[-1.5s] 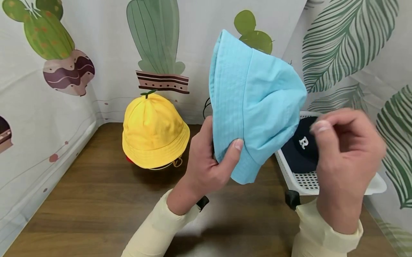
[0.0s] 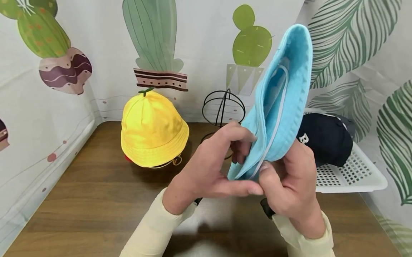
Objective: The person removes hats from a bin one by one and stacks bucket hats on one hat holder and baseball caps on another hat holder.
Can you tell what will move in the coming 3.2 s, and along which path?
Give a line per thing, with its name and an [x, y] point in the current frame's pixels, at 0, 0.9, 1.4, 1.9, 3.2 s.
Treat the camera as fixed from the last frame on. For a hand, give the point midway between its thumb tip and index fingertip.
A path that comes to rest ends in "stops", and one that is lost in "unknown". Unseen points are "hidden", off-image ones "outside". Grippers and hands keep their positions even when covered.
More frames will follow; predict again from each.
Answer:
light blue bucket hat: [279, 104] [278, 110] [265, 100] [251, 109] hidden
left hand: [254, 164] [241, 143] [197, 116] [165, 96] unknown
right hand: [256, 153] [260, 143] [298, 137] unknown

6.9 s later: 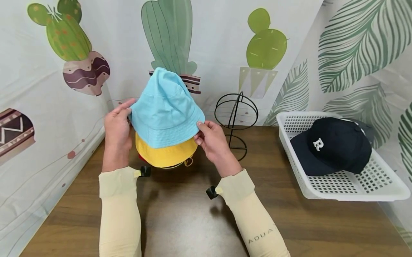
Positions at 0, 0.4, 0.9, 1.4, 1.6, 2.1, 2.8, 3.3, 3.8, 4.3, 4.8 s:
light blue bucket hat: [165, 110] [166, 113] [166, 116] stops
left hand: [128, 104] [130, 108] [132, 112] [133, 113] [134, 116] [134, 118] [133, 117] [132, 115] [132, 109] [135, 105] [174, 113]
right hand: [194, 124] [194, 128] [194, 132] [193, 136] [192, 137] [191, 139] [192, 138] [192, 138] [189, 137] [182, 144] [208, 141]

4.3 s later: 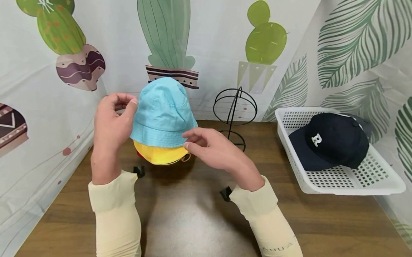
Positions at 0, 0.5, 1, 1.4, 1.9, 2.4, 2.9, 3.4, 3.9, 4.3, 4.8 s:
left hand: [132, 100] [172, 108] [211, 128] [240, 141] [267, 155] [279, 158] [282, 167] [293, 167] [292, 168] stops
right hand: [181, 141] [208, 137] [250, 119] [276, 103] [320, 90] [319, 90] [315, 98] [318, 107] [325, 109] [341, 112] [347, 117]

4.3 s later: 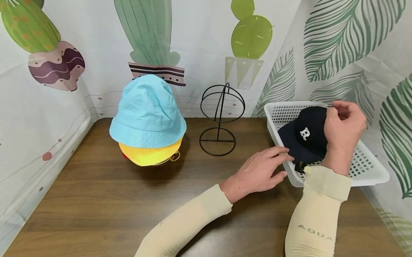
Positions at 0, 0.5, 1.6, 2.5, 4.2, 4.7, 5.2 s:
navy baseball cap with white R: [312, 135] [313, 134] [314, 133] [330, 125] [330, 153] [318, 140] [285, 124]
left hand: [283, 165] [283, 166] [283, 166] [282, 167] [262, 159] [244, 159] [229, 148]
right hand: [327, 106] [333, 111] [329, 115] [353, 106] [349, 111] unknown

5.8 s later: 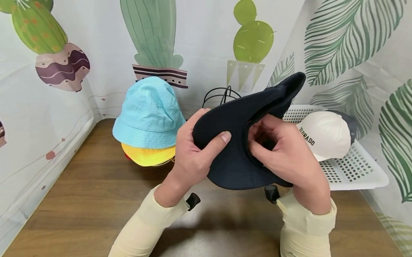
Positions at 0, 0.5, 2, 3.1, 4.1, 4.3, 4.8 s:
navy baseball cap with white R: [252, 125] [252, 125] [247, 125] [241, 110] [239, 114] [237, 112] [233, 110]
left hand: [223, 126] [221, 131] [215, 130] [197, 123] [177, 116] [175, 113] [171, 110]
right hand: [245, 137] [246, 131] [239, 139] [261, 124] [311, 105] [312, 105] [307, 107]

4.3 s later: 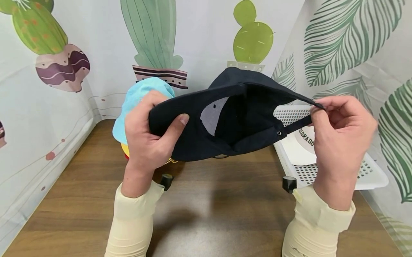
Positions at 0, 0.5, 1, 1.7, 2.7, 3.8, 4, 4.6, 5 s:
navy baseball cap with white R: [237, 113] [233, 111] [235, 111] [245, 97] [253, 111] [260, 115] [260, 116] [252, 115] [244, 116]
left hand: [175, 113] [171, 111] [180, 115] [196, 126] [248, 156] [212, 119] [208, 113] [201, 111] [199, 109]
right hand: [312, 106] [307, 108] [294, 111] [286, 117] [292, 95] [305, 94] [306, 95] [295, 94] [284, 93]

